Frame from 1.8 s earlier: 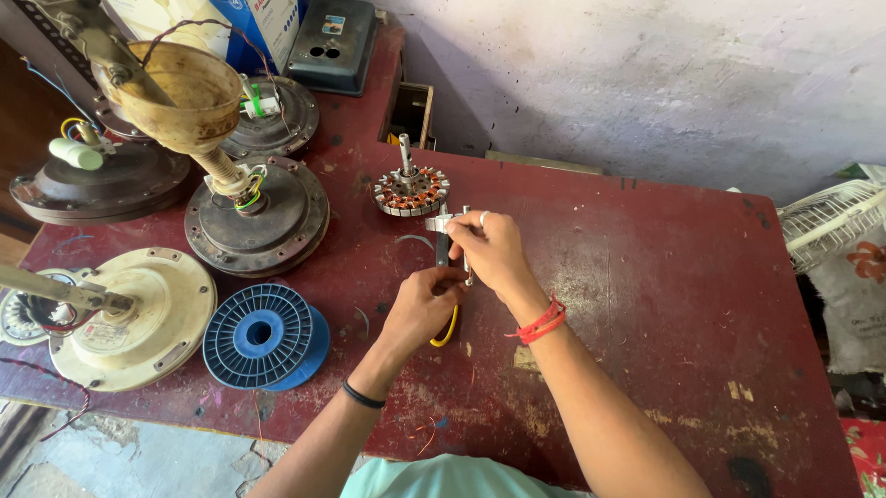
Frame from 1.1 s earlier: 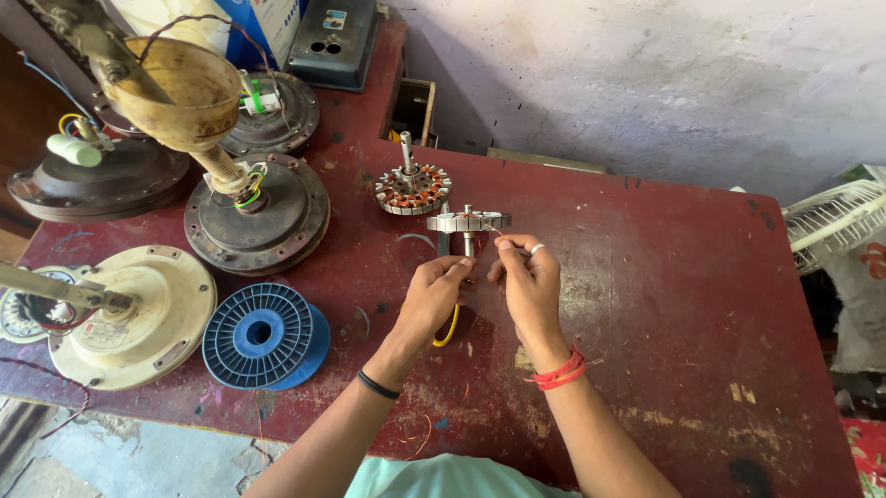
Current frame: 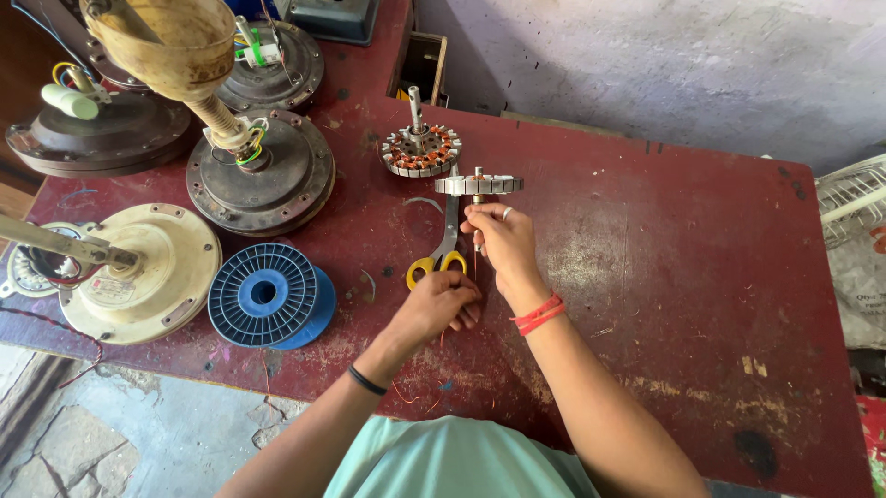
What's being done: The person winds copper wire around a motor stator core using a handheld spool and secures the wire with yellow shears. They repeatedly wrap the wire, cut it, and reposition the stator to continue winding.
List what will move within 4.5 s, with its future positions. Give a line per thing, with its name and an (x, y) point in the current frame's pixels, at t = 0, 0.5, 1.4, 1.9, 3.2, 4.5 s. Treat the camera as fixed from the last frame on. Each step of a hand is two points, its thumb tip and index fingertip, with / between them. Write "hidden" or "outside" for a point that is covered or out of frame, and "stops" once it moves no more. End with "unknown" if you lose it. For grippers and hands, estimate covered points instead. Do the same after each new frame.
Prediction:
blue spool of copper wire: (271, 296) (271, 296) (281, 290) (472, 213) (470, 214) (345, 224)
thin copper wire strand: (475, 263) (466, 278) (456, 313) hidden hidden hidden
left hand: (469, 288)/(478, 295) (468, 220)/(477, 221) (317, 310)/(285, 250) (431, 181)/(442, 161) (459, 191)/(434, 133) (366, 227)/(339, 172)
right hand: (473, 215)/(466, 213) (465, 326)/(460, 320) (459, 337)/(452, 329) (455, 278)/(463, 238) (423, 310)/(417, 312) (428, 283)/(410, 276)

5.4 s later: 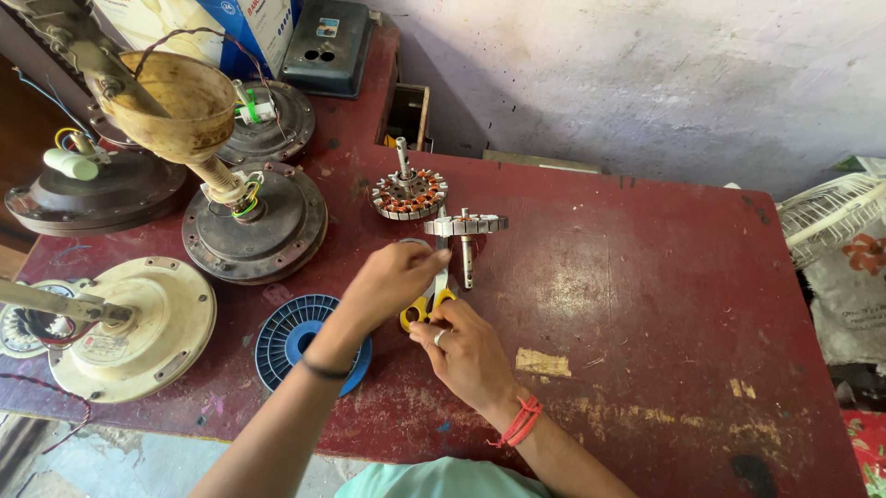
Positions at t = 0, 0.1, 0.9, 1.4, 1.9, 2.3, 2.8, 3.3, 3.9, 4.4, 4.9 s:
thin copper wire strand: (432, 297) (440, 292) (470, 290) (490, 288) (457, 278) (459, 300) (465, 308) (459, 296) (462, 290) (460, 301) (489, 306)
left hand: (445, 254)/(434, 266) (461, 249)/(458, 269) (472, 263)/(480, 262) (467, 306)/(477, 307) (451, 309)/(450, 312) (457, 246)/(466, 247) (463, 333)/(469, 338) (460, 245)/(467, 246) (448, 316)/(457, 313) (447, 232)/(459, 234) (475, 285)/(486, 290)
right hand: (414, 337)/(414, 332) (414, 339)/(416, 334) (473, 320)/(471, 306) (507, 291)/(502, 284) (461, 260)/(454, 259) (461, 345)/(455, 336) (458, 263)/(451, 258) (463, 339)/(458, 328) (466, 291)/(462, 284) (467, 355)/(469, 349) (496, 334)/(489, 328)

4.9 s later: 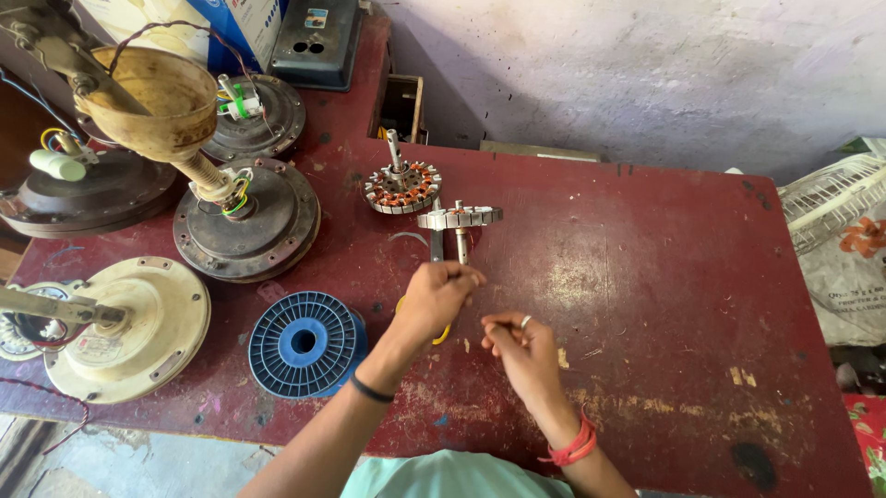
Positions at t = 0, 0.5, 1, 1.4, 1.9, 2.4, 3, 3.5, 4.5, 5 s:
thin copper wire strand: (483, 302) (451, 281) (468, 295) (455, 317) (460, 321) (447, 336) (451, 279) (447, 317) (452, 279) (451, 268)
left hand: (469, 280)/(480, 285) (448, 315)/(458, 318) (447, 329)/(455, 329) (446, 277)/(459, 278) (453, 379)/(458, 380) (457, 245)/(457, 262) (442, 305)/(452, 312) (451, 261)/(458, 270) (451, 262)/(462, 263) (449, 232)/(458, 247)
right hand: (490, 329)/(484, 324) (454, 236)/(443, 238) (477, 316)/(467, 320) (468, 344)/(459, 350) (455, 258)/(452, 257) (451, 390)/(450, 389) (452, 259)/(448, 257) (440, 363)/(446, 360) (449, 285)/(448, 286) (452, 280)/(449, 288)

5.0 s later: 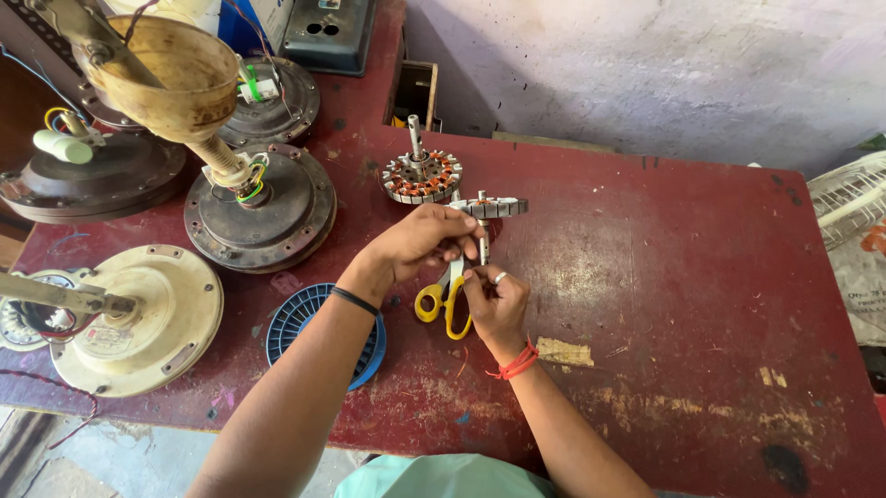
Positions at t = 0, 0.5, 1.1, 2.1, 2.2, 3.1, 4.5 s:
thin copper wire strand: (471, 260) (467, 255) (473, 268) (477, 276) (478, 288) (476, 291) (480, 302)
left hand: (471, 222)/(480, 238) (454, 220)/(472, 228) (488, 253)/(510, 254) (468, 234)/(482, 237) (470, 238)/(484, 240) (471, 241)/(485, 244) (471, 271)/(479, 281)
right hand: (471, 272)/(468, 281) (467, 270)/(466, 278) (477, 271)/(471, 279) (478, 300)/(475, 297) (475, 318)/(474, 315) (476, 321)/(471, 320) (485, 323)/(478, 323)

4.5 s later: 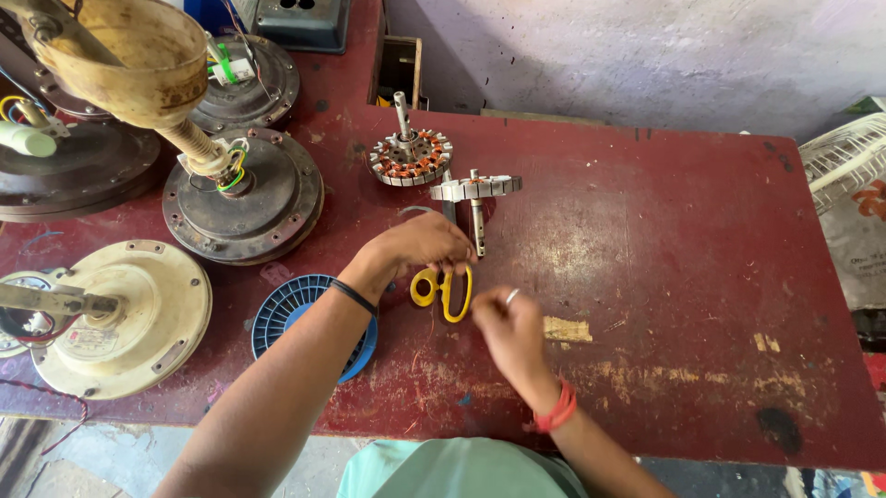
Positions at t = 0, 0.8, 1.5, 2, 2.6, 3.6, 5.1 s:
thin copper wire strand: (472, 285) (463, 294) (460, 260) (466, 251) (489, 239) (464, 271) (463, 251)
left hand: (463, 254)/(471, 264) (466, 231)/(474, 243) (467, 299)/(468, 309) (474, 284)/(482, 292) (477, 284)/(485, 295) (459, 229)/(467, 239) (455, 296)/(462, 310)
right hand: (478, 307)/(471, 306) (460, 341)/(458, 337) (457, 228)/(453, 225) (466, 212)/(473, 224) (501, 191)/(496, 191) (470, 300)/(463, 292) (471, 221)/(462, 217)

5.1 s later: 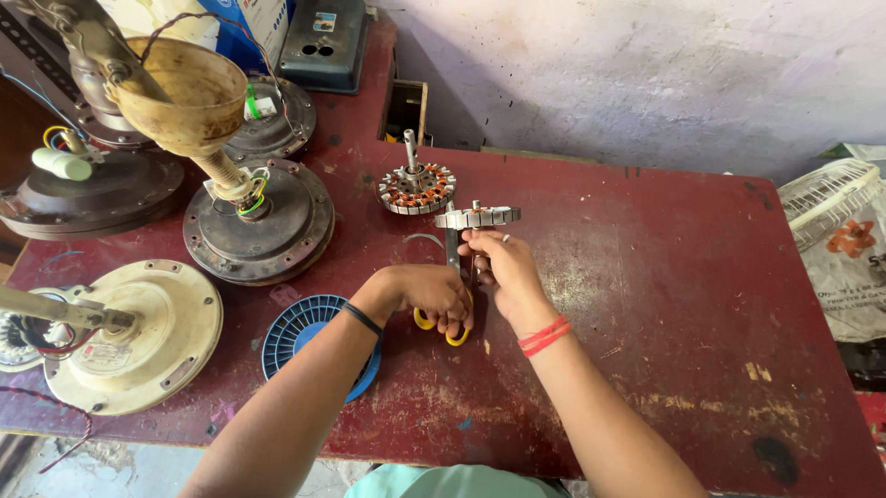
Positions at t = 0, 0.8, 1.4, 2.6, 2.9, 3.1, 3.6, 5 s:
thin copper wire strand: (468, 271) (480, 279) (474, 244) (471, 267) (461, 273) (465, 280) (472, 303) (475, 287)
left hand: (460, 315)/(466, 328) (477, 280)/(482, 289) (477, 273)/(485, 281) (459, 282)/(466, 290) (449, 310)/(454, 319) (450, 308)/(450, 309) (466, 266)/(477, 269) (467, 330)/(462, 341)
right hand: (476, 242)/(468, 239) (491, 286)/(497, 305) (470, 204)/(465, 203) (478, 249)/(471, 248) (470, 241)/(467, 242) (477, 265)/(474, 267) (479, 333)/(470, 331) (484, 282)/(471, 288)

